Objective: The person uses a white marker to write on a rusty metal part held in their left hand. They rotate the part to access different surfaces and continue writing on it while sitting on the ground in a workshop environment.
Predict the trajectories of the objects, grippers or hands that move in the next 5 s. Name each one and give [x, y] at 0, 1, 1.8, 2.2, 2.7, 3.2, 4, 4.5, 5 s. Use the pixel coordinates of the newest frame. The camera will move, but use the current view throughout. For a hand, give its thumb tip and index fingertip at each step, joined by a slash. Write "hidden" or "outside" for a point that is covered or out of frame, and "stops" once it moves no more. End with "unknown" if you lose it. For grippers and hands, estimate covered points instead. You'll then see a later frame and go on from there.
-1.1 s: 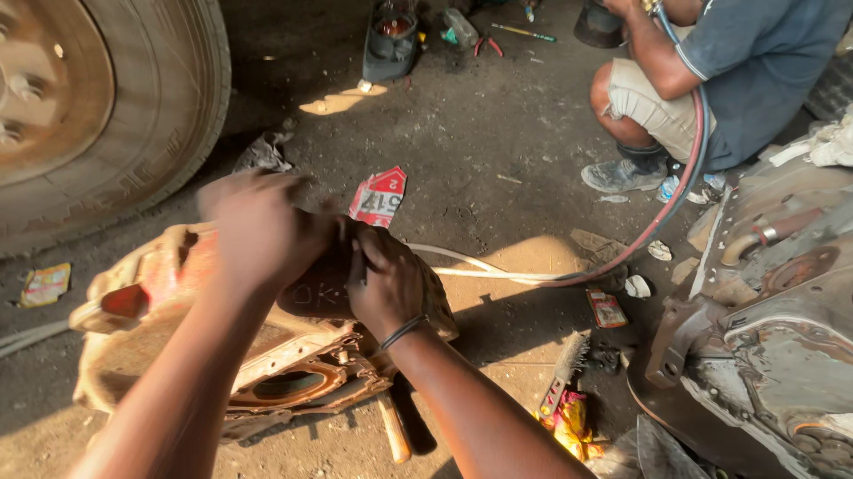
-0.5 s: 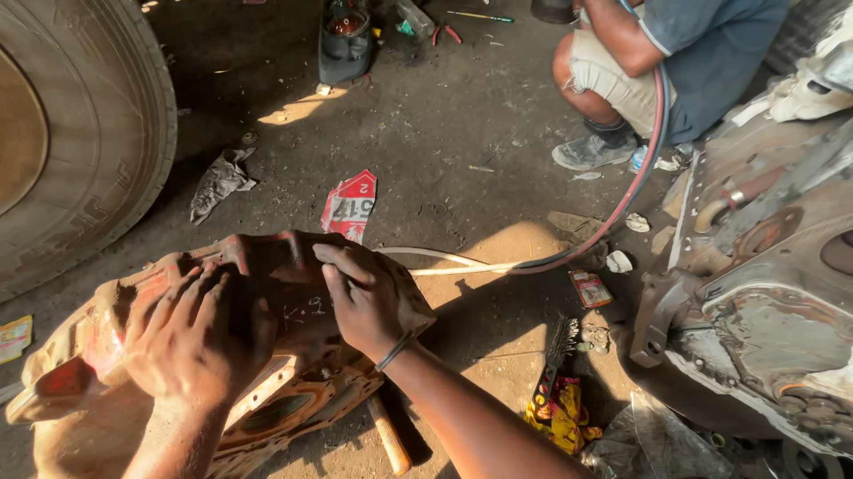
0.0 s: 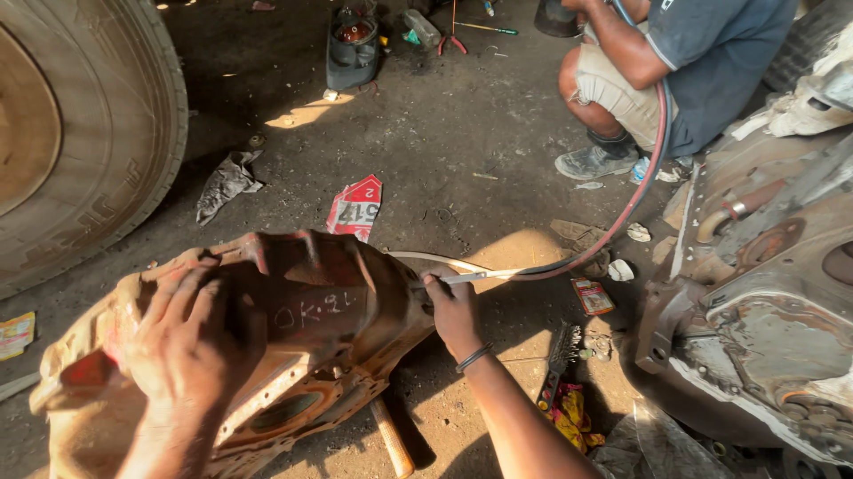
rusty metal housing: [253, 349] [245, 354] [221, 375] [223, 374] [224, 374] [224, 373] [231, 361] [223, 367] [222, 368]
slim gray-white marker: [457, 279] [427, 302] [440, 270] [418, 268] [436, 277] hidden hidden hidden hidden
left hand: [247, 300]/[227, 271] [261, 293]/[208, 249] [263, 293]/[210, 258] [263, 290]/[212, 262] [266, 290]/[210, 260] [275, 291]/[191, 239] [281, 297]/[214, 243] stops
right hand: [424, 277]/[422, 276] [418, 304]/[424, 303] [424, 287]/[427, 285] [433, 279]/[424, 269] [433, 275]/[429, 268] [422, 270]/[411, 264] [437, 271]/[427, 273] [442, 287]/[435, 288] [439, 285]/[432, 283]

